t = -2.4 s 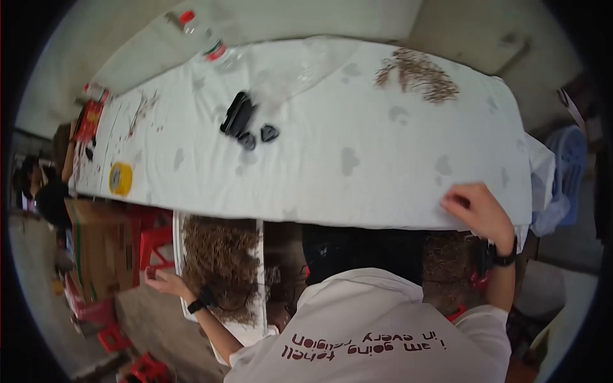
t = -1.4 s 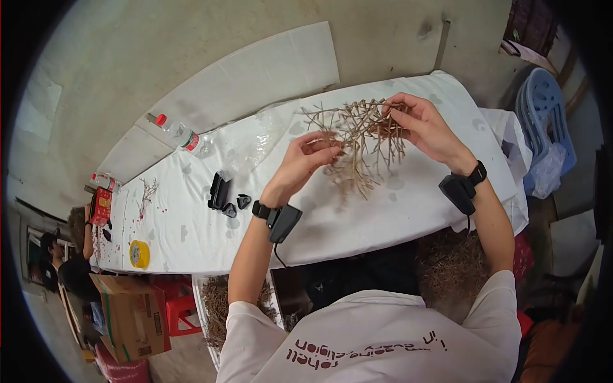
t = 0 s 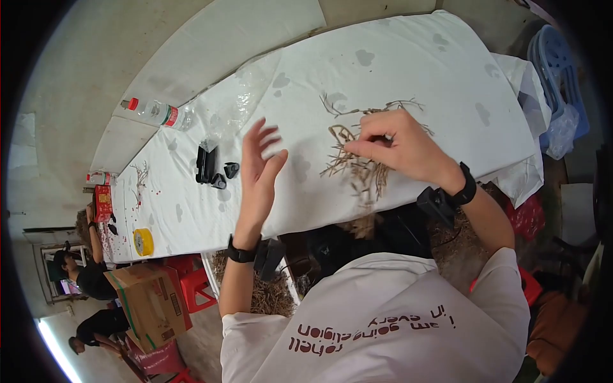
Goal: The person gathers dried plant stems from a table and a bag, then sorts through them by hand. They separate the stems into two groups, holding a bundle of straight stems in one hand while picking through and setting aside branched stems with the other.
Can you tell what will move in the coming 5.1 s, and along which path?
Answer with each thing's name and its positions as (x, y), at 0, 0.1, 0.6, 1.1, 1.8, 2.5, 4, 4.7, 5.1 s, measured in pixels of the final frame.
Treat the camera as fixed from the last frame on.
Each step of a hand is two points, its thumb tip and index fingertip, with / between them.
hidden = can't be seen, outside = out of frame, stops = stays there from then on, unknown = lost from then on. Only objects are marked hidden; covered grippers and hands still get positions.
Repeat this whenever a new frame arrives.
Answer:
branched dried stems: (364, 158) (367, 165) (383, 172) (380, 182) (383, 183) (409, 174) (399, 167) (401, 187) (405, 189)
left hand: (277, 142)/(266, 118) (302, 149)/(294, 114) (345, 153)/(339, 148) (356, 177)/(353, 171) (347, 196)/(336, 197) (299, 196)/(282, 203) (363, 183)/(357, 172) (348, 175)/(346, 170) (341, 190)/(340, 182)
right hand: (355, 153)/(364, 150) (352, 156)/(367, 156) (366, 168)/(374, 164) (366, 182)/(373, 179) (364, 191)/(372, 184) (393, 182)/(403, 181) (374, 148)/(374, 168) (379, 168)/(395, 192) (388, 184)/(411, 192)

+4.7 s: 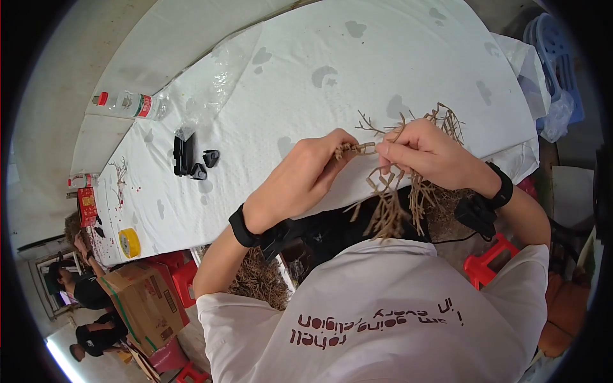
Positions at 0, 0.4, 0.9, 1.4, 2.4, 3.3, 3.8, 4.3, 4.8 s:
branched dried stems: (407, 172) (413, 176) (408, 146) (400, 148) (457, 129) (413, 130) (413, 128) (444, 93) (449, 126)
bundle of straight stems: (343, 151) (347, 176) (276, 135) (330, 137) (258, 163) (362, 154) (346, 129) (307, 162) (311, 123)
left hand: (344, 159)/(343, 153) (338, 177)/(336, 168) (303, 136)/(291, 144) (368, 150)/(334, 147) (286, 170)/(276, 158) (375, 148)/(365, 138) (372, 134)/(363, 148) (339, 174)/(323, 183) (368, 131)/(323, 138)
right hand: (381, 151)/(400, 178) (394, 170)/(418, 178) (395, 120)/(409, 139) (368, 137)/(375, 144) (442, 108)/(435, 109) (381, 125)/(383, 133) (381, 113)/(386, 124) (450, 41)/(446, 55) (481, 48)/(495, 84)

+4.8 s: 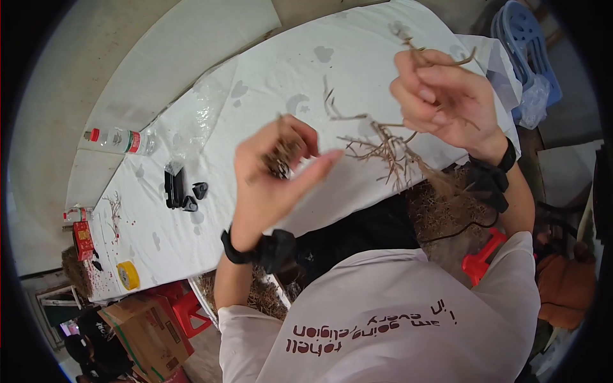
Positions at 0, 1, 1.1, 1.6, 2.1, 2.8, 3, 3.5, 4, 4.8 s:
branched dried stems: (402, 139) (416, 175) (411, 174) (380, 207) (384, 210) (371, 184) (376, 187) (371, 176) (370, 176) (354, 141)
bundle of straight stems: (282, 153) (329, 153) (318, 160) (308, 188) (325, 201) (293, 179) (300, 173) (322, 175) (298, 172) (309, 163)
left hand: (333, 154)/(293, 166) (376, 171)/(351, 177) (360, 175)/(341, 182) (342, 206)/(324, 207) (336, 223)/(324, 215) (328, 203)/(296, 197) (326, 195)/(300, 191) (316, 186)/(305, 181) (319, 186)/(304, 179) (323, 175)/(305, 171)
right hand: (424, 60)/(443, 91) (439, 138)/(450, 145) (419, 142)/(430, 147) (370, 197)/(367, 187) (362, 210)/(368, 209) (345, 190)/(348, 197) (342, 192)/(357, 203) (342, 175)/(369, 184) (344, 178)/(362, 187) (357, 149)/(373, 141)

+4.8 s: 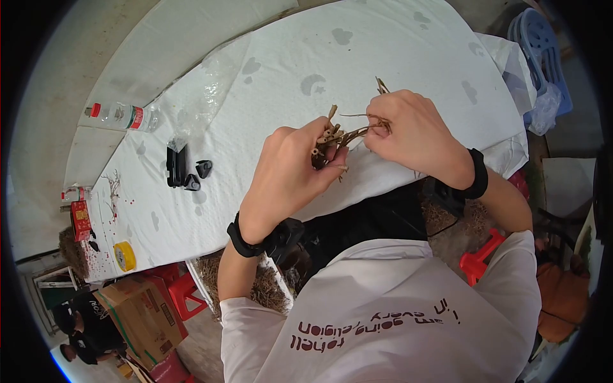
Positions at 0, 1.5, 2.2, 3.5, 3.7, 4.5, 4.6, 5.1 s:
branched dried stems: (375, 124) (394, 139) (374, 152) (379, 146) (380, 151) (384, 159) (385, 162) (420, 117)
bundle of straight stems: (328, 144) (250, 140) (284, 122) (321, 136) (328, 140) (335, 162) (335, 167) (269, 178)
left hand: (341, 157)/(323, 151) (297, 151)/(279, 135) (327, 130)/(308, 130) (367, 165)/(347, 147) (371, 167)/(348, 154) (359, 181)/(354, 180) (357, 187)/(352, 183) (300, 202)/(297, 191)
right hand: (377, 134)/(394, 128) (382, 122)/(387, 135) (381, 148)/(389, 146) (365, 153)/(370, 147) (360, 156)/(367, 156) (366, 179)/(381, 181) (368, 183)/(382, 182) (398, 135)/(410, 146)

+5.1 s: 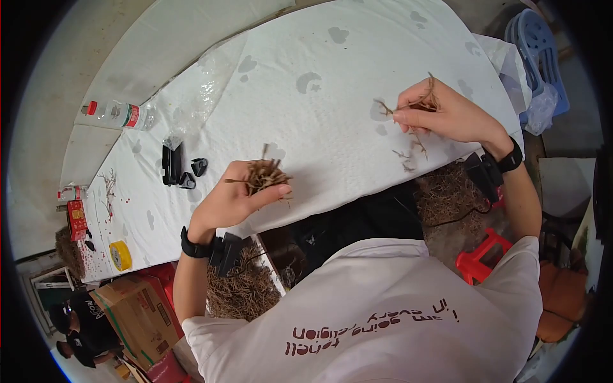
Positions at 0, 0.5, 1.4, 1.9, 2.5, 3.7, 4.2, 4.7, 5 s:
branched dried stems: (416, 115) (381, 114) (376, 124) (370, 138) (374, 172) (393, 144) (402, 157) (404, 153) (399, 173)
bundle of straight stems: (264, 175) (282, 152) (309, 129) (318, 137) (327, 172) (282, 132) (338, 141) (344, 155) (356, 178)
left hand: (295, 199)/(292, 188) (340, 184)/(301, 146) (352, 146)/(324, 123) (355, 156)/(341, 138) (344, 189)/(341, 151) (309, 129)/(312, 127) (366, 148)/(363, 129) (372, 171)/(361, 145) (375, 197)/(371, 182)
right hand: (393, 133)/(405, 144) (386, 78)/(387, 97) (360, 143)/(367, 138) (358, 150)/(355, 141) (363, 179)/(358, 172) (403, 135)/(395, 139) (395, 165)/(389, 160) (385, 177)/(386, 173) (386, 193)/(389, 194)

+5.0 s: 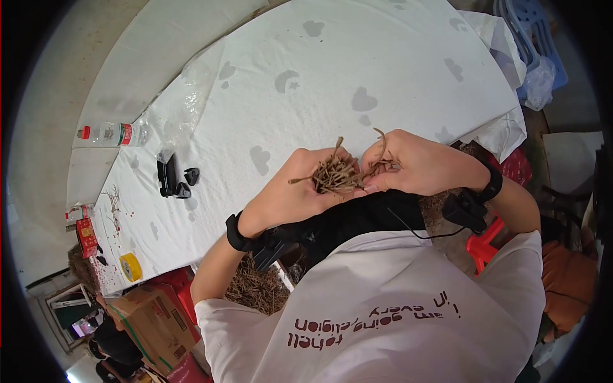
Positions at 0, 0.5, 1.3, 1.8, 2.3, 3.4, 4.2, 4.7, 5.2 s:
branched dried stems: (381, 165) (432, 139) hidden hidden hidden hidden hidden hidden hidden
bundle of straight stems: (336, 174) (276, 172) (219, 226) (203, 301) (232, 315) hidden hidden hidden hidden
large white sack: (498, 53) (498, 53) (498, 53) (498, 53) (498, 53) (498, 53) (509, 96) (513, 107) (517, 86)
left hand: (357, 193)/(352, 177) (305, 192)/(302, 177) (258, 233)/(245, 204) (187, 295)/(190, 290) (228, 304)/(227, 311) (263, 240)/(256, 232) (519, 74)/(532, 61) (508, 77)/(509, 72) (509, 58)/(502, 57)
right hand: (370, 187)/(373, 188) (417, 156)/(411, 150) (465, 197)/(455, 176) (423, 200)/(400, 178) (407, 198)/(390, 176) (510, 105)/(500, 107) (479, 86)/(479, 79) (455, 132)/(455, 121) (511, 90)/(519, 87)

